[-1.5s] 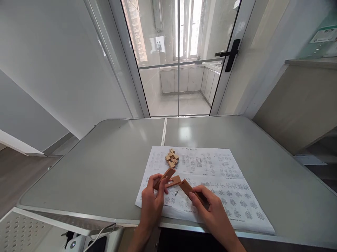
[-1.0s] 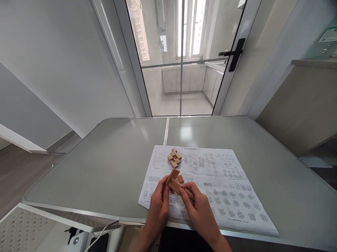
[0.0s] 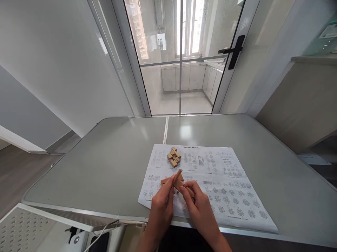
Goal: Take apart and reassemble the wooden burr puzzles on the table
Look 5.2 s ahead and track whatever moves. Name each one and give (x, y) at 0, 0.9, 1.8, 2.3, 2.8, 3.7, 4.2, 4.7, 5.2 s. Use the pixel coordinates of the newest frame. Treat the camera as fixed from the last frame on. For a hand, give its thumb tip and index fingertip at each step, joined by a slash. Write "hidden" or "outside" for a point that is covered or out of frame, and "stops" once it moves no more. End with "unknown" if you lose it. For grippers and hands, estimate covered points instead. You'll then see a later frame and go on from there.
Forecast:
reddish-brown slotted wooden piece: (176, 177) (176, 177) (177, 176) (173, 176) (164, 175) (167, 185) (165, 186) (166, 186) (169, 189)
reddish-brown notched wooden piece: (183, 187) (177, 183) (177, 182) (174, 181) (167, 182) (173, 194) (166, 196) stops
reddish-brown wooden piece with side notch: (170, 181) (170, 181) (170, 181) (170, 181) (173, 180) (181, 178) (173, 183) (171, 184) (166, 190)
left hand: (173, 189)/(175, 174) (171, 189)/(175, 175) (172, 189)/(175, 175) (168, 187)/(171, 174) (161, 185)/(161, 173) (167, 190)/(173, 182) (162, 187)/(168, 182) (165, 207)/(166, 178) (165, 216)/(169, 176)
right hand: (182, 188)/(182, 194) (179, 188)/(179, 200) (179, 188)/(179, 200) (179, 189)/(176, 194) (179, 183)/(174, 178) (189, 179)/(180, 176) (179, 187)/(175, 182) (179, 189)/(177, 186) (175, 193)/(175, 196)

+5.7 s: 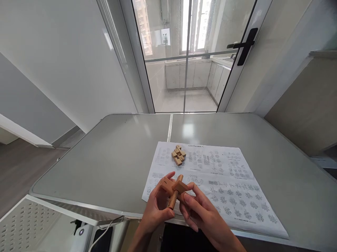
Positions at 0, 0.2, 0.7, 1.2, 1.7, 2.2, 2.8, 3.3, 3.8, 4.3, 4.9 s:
reddish-brown slotted wooden piece: (179, 188) (191, 178) (236, 154) (244, 153) (250, 155) stops
reddish-brown notched wooden piece: (175, 193) (188, 185) (236, 157) (244, 157) (250, 155) stops
reddish-brown wooden piece with side notch: (174, 190) (188, 182) (237, 157) (246, 153) (249, 153) stops
left hand: (172, 215)/(175, 174) (173, 203)/(171, 170) (177, 192)/(177, 177) (182, 189)/(182, 187) (185, 190)/(185, 190) (186, 188)/(185, 189) (186, 187)/(185, 189) (185, 187)/(185, 189) (188, 169)/(179, 156) (189, 158)/(175, 143) (193, 160)/(182, 151)
right hand: (186, 192)/(183, 197) (200, 182)/(196, 183) (240, 156)/(238, 159) (238, 158)/(234, 155) (219, 198)/(210, 196) (221, 197)/(213, 198) (221, 197)/(213, 198) (220, 197)/(213, 199) (222, 198)/(215, 201) (221, 198)/(214, 201) (219, 198)/(213, 200)

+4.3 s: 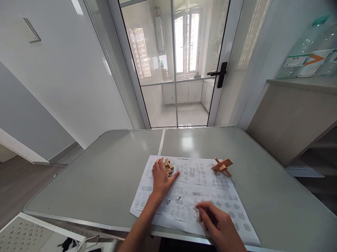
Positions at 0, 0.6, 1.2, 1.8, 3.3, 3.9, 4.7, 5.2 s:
light wooden burr puzzle: (168, 167) (171, 170) (193, 207) (189, 207) (191, 203) (196, 204) (196, 207) (196, 208)
left hand: (177, 172)/(165, 158) (181, 173)/(171, 165) (204, 221)/(194, 196) (190, 224)/(185, 195) (193, 227)/(189, 192) (197, 215)/(197, 191) (201, 227)/(198, 195) (201, 229)/(200, 197)
right hand: (199, 208)/(196, 213) (198, 208)/(195, 212) (203, 206)/(199, 208) (196, 213)/(196, 209) (202, 203)/(200, 199) (203, 205)/(200, 200) (204, 205)/(200, 201) (204, 205)/(200, 203)

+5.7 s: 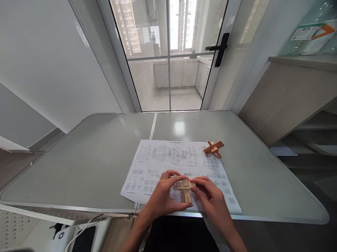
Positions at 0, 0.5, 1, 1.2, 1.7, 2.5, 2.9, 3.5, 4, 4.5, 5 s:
light wooden burr puzzle: (185, 189) (185, 189) (186, 189) (184, 189) (154, 183) (150, 190) (151, 195) (148, 194) (148, 195) (204, 167) (217, 163)
left hand: (190, 208)/(189, 179) (190, 208)/(189, 179) (190, 208)/(189, 179) (189, 207)/(186, 178) (163, 192)/(155, 173) (166, 202)/(161, 177) (170, 205)/(166, 181) (168, 207)/(163, 179) (167, 207)/(163, 179) (165, 195)/(164, 180) (167, 195)/(168, 184)
right hand: (193, 186)/(190, 184) (193, 186)/(190, 185) (193, 186)/(190, 184) (193, 185)/(191, 180) (169, 193)/(168, 174) (165, 193)/(160, 183) (164, 199)/(162, 189) (166, 190)/(164, 188) (164, 187)/(175, 203) (213, 166)/(217, 183) (221, 169)/(228, 187)

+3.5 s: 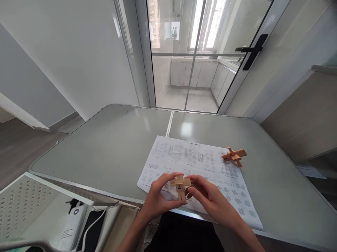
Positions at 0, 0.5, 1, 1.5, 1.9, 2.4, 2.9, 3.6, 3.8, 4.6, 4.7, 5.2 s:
light wooden burr puzzle: (181, 187) (181, 188) (232, 171) (247, 168) (260, 168) stops
left hand: (186, 204)/(183, 176) (185, 203)/(184, 175) (182, 191)/(184, 176) (184, 191)/(187, 181) (185, 188)/(187, 183) (185, 186)/(186, 183) (192, 189)/(193, 188) (173, 180)/(175, 180) (174, 180)/(175, 181) (176, 180)/(174, 184) (176, 180)/(173, 184) (172, 180)/(171, 185)
right hand: (188, 186)/(184, 184) (185, 183)/(194, 201) (236, 172)/(238, 189) (244, 176)/(249, 195) (235, 185)/(236, 203) (231, 184)/(234, 200) (234, 181)/(237, 195) (233, 183)/(236, 197) stops

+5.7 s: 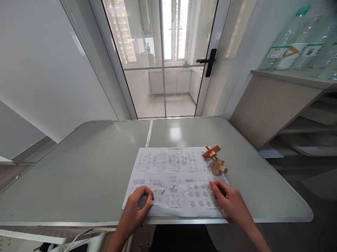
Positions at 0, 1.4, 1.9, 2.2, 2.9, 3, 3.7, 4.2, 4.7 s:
reddish-brown slotted wooden piece: (212, 153) (188, 157) (165, 192) (167, 194) (166, 195) (166, 195) (170, 196) (167, 193) (164, 193)
reddish-brown notched wooden piece: (212, 153) (189, 159) (165, 196) (168, 198) (167, 200) (167, 200) (170, 205) (167, 202) (165, 202)
reddish-brown wooden piece with side notch: (212, 152) (189, 158) (164, 195) (166, 197) (165, 197) (164, 197) (168, 196) (184, 186) (182, 183)
left hand: (151, 195)/(151, 202) (155, 198)/(152, 202) (162, 217)/(154, 180) (175, 224)/(166, 180) (175, 221)/(167, 185) (175, 222)/(167, 185) (175, 227)/(170, 187) (174, 224)/(167, 185) (172, 220)/(164, 180)
right hand: (210, 183)/(215, 196) (195, 160)/(192, 159) (175, 191)/(169, 194) (177, 191)/(171, 195) (174, 188)/(172, 197) (174, 188)/(172, 196) (181, 188)/(177, 193) (191, 183)/(192, 187) (186, 187)/(187, 183)

